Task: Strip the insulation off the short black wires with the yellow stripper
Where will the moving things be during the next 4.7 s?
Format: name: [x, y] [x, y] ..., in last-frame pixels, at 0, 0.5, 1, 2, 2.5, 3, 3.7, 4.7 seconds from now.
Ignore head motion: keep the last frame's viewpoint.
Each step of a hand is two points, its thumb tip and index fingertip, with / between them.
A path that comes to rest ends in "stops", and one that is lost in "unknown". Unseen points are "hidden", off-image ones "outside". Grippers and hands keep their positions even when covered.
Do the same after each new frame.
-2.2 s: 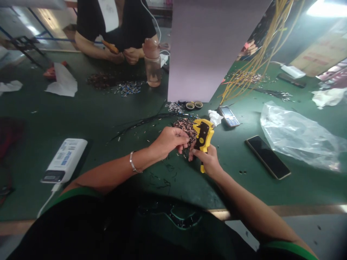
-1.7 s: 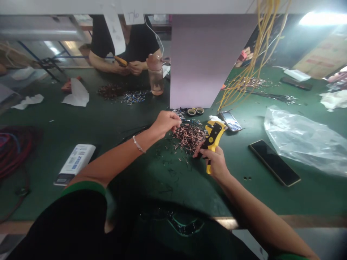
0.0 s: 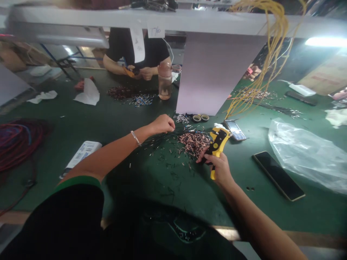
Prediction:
left hand: [171, 130]/[174, 130] [168, 127]/[170, 126] [164, 130]/[166, 127] [188, 112]/[190, 113] [183, 118]/[186, 119] [191, 118]/[193, 118] [191, 124]/[193, 124] unknown

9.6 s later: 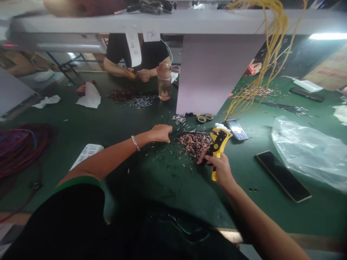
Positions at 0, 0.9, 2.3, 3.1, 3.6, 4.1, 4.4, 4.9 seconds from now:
bundle of short black wires: [173, 134] [171, 132] [177, 134] [151, 130] [151, 130] [152, 129] [146, 133] [146, 133]
left hand: [167, 142]/[171, 135] [165, 136]/[170, 135] [174, 137]/[175, 135] [155, 130]/[152, 129] [156, 130]/[153, 125] [155, 130]/[156, 129] [155, 126]/[155, 126] [153, 122]/[153, 123]

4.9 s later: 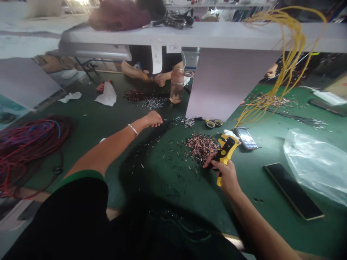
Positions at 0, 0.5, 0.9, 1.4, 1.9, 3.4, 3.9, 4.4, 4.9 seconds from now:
short black wire: hidden hidden [163, 119] [163, 117] [163, 116] [170, 115] [172, 118] [185, 125] [203, 140]
left hand: [163, 123]/[163, 123] [163, 127]/[165, 124] [163, 121]/[164, 119] [166, 117]/[166, 116] [166, 116]/[167, 115] [173, 114]/[171, 114] [173, 119]/[173, 117] [185, 127]/[185, 126] [202, 141]/[203, 142]

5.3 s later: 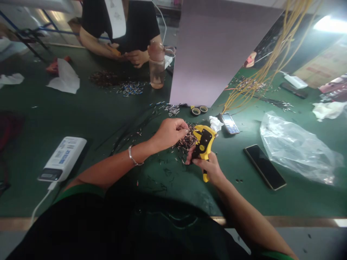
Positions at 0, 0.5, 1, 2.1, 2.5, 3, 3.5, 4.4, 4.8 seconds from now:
yellow wire stripper: [204, 143] [205, 145] [209, 142] [198, 148] [195, 149] [206, 147] [210, 150] [196, 148] [194, 147]
short black wire: [187, 130] [185, 130] [188, 134] [192, 146] [187, 146] [195, 147] [196, 149] [191, 149] [188, 147]
left hand: [187, 132]/[188, 133] [187, 131]/[186, 132] [188, 136]/[189, 137] [197, 151]/[197, 151] [199, 154]/[197, 152] [196, 149]/[197, 150] [192, 151]/[194, 154] [192, 154]/[197, 154] [190, 153]/[194, 152]
right hand: [192, 160]/[192, 152] [195, 168]/[189, 155] [195, 160]/[194, 150] [195, 160]/[196, 149] [196, 160]/[197, 151] [193, 162]/[192, 159] [193, 164]/[193, 162] [194, 161]/[197, 160] [193, 161]/[197, 159]

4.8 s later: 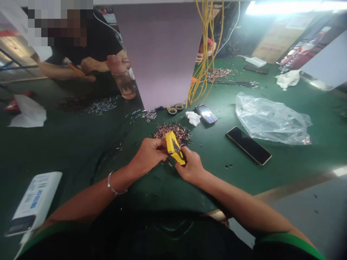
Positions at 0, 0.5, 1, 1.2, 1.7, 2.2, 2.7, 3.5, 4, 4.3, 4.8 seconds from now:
yellow wire stripper: [175, 148] [174, 147] [180, 140] [179, 139] [184, 138] [183, 139] [182, 143] [181, 146] [179, 147] [178, 146] [178, 144]
short black wire: [165, 151] [166, 149] [170, 145] [168, 144] [164, 137] [159, 135] [160, 136] [159, 137] [161, 135] stops
left hand: [168, 156]/[173, 154] [169, 152]/[169, 154] [171, 148]/[171, 147] [170, 146]/[170, 146] [163, 141]/[167, 138] [159, 136]/[162, 137] [159, 138]/[162, 139] [159, 139]/[163, 139] [161, 136]/[164, 137] stops
right hand: [177, 162]/[180, 159] [176, 159]/[180, 159] [176, 154]/[179, 154] [175, 153]/[179, 152] [178, 155]/[179, 150] [181, 160]/[175, 154] [181, 167]/[175, 159] [176, 167]/[176, 163] [172, 164]/[175, 161] [172, 164]/[175, 160] [173, 162]/[175, 157]

